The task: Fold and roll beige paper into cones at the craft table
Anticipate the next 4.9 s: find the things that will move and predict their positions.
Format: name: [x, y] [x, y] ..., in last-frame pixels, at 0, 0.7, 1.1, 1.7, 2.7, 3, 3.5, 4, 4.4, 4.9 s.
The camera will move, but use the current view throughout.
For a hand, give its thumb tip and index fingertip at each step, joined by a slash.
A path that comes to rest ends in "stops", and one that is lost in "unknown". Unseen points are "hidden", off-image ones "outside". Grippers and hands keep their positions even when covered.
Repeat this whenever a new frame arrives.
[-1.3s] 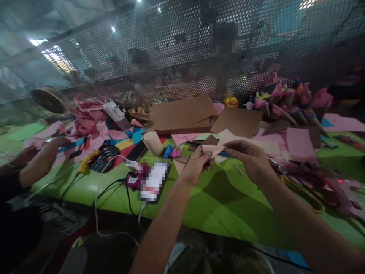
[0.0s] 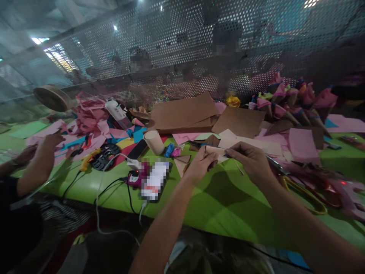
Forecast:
folded beige paper piece: [216, 151] [215, 151] [216, 152] [216, 153] [220, 155] [221, 159] [221, 147] [215, 147] [227, 149] [226, 147]
left hand: [222, 152]/[214, 155] [218, 151]/[211, 153] [219, 152]/[212, 154] [220, 153]/[214, 156] [215, 152]/[212, 162] [213, 149]/[210, 157] [222, 156]/[218, 165] [218, 155]/[218, 163] [200, 148]/[203, 154] [184, 168]/[185, 166]
right hand: [225, 149]/[229, 155] [225, 150]/[225, 149] [226, 151]/[226, 150] [224, 151]/[226, 153] [225, 150]/[229, 153] [224, 153]/[228, 157] [225, 150]/[228, 153] [225, 154]/[220, 150] [231, 150]/[228, 150] [231, 149]/[233, 146]

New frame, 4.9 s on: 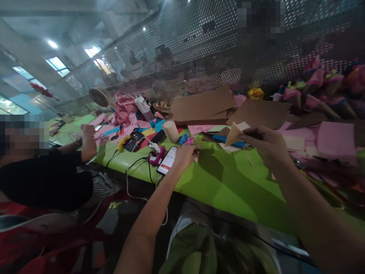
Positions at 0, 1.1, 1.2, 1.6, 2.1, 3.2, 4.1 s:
folded beige paper piece: [234, 135] [230, 150] [229, 151] [230, 139] [229, 146] [230, 145] [232, 144]
folded beige paper triangle: [196, 155] [221, 147] [222, 149] [223, 136] [224, 144] [225, 144] [227, 142]
left hand: [195, 155]/[196, 153] [218, 145]/[220, 142] [224, 142]/[224, 138] [220, 135]/[218, 136] [221, 147]/[225, 143] [222, 146]/[226, 142] [223, 140]/[224, 141]
right hand: [238, 137]/[241, 135] [230, 146]/[230, 146] [227, 147]/[230, 147] [233, 138]/[235, 139] [230, 142]/[230, 143] [231, 139]/[233, 142] [231, 137]/[235, 139]

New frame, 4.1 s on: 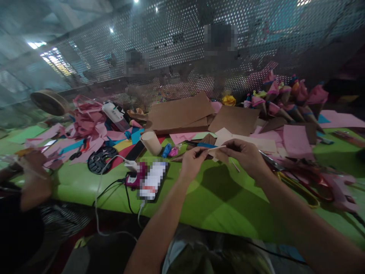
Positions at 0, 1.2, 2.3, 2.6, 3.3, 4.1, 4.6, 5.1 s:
folded beige paper piece: [220, 155] [213, 151] [213, 150] [216, 149] [216, 150] [211, 149] [212, 155] [215, 155]
left hand: [210, 150]/[211, 151] [207, 150]/[204, 159] [210, 155]/[205, 159] [210, 151]/[206, 159] [207, 149]/[206, 158] [202, 145]/[201, 154] [205, 148]/[205, 152] [206, 147]/[206, 150]
right hand: [218, 148]/[222, 149] [215, 153]/[220, 157] [214, 155]/[221, 161] [214, 154]/[225, 160] [213, 156]/[222, 160] [212, 157]/[217, 161] [213, 156]/[216, 154] [218, 150]/[221, 151]

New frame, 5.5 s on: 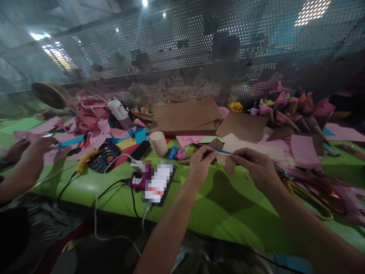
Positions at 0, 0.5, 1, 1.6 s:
left hand: [218, 151]/[215, 157] [220, 153]/[218, 157] [223, 159]/[223, 161] [220, 152]/[220, 158]

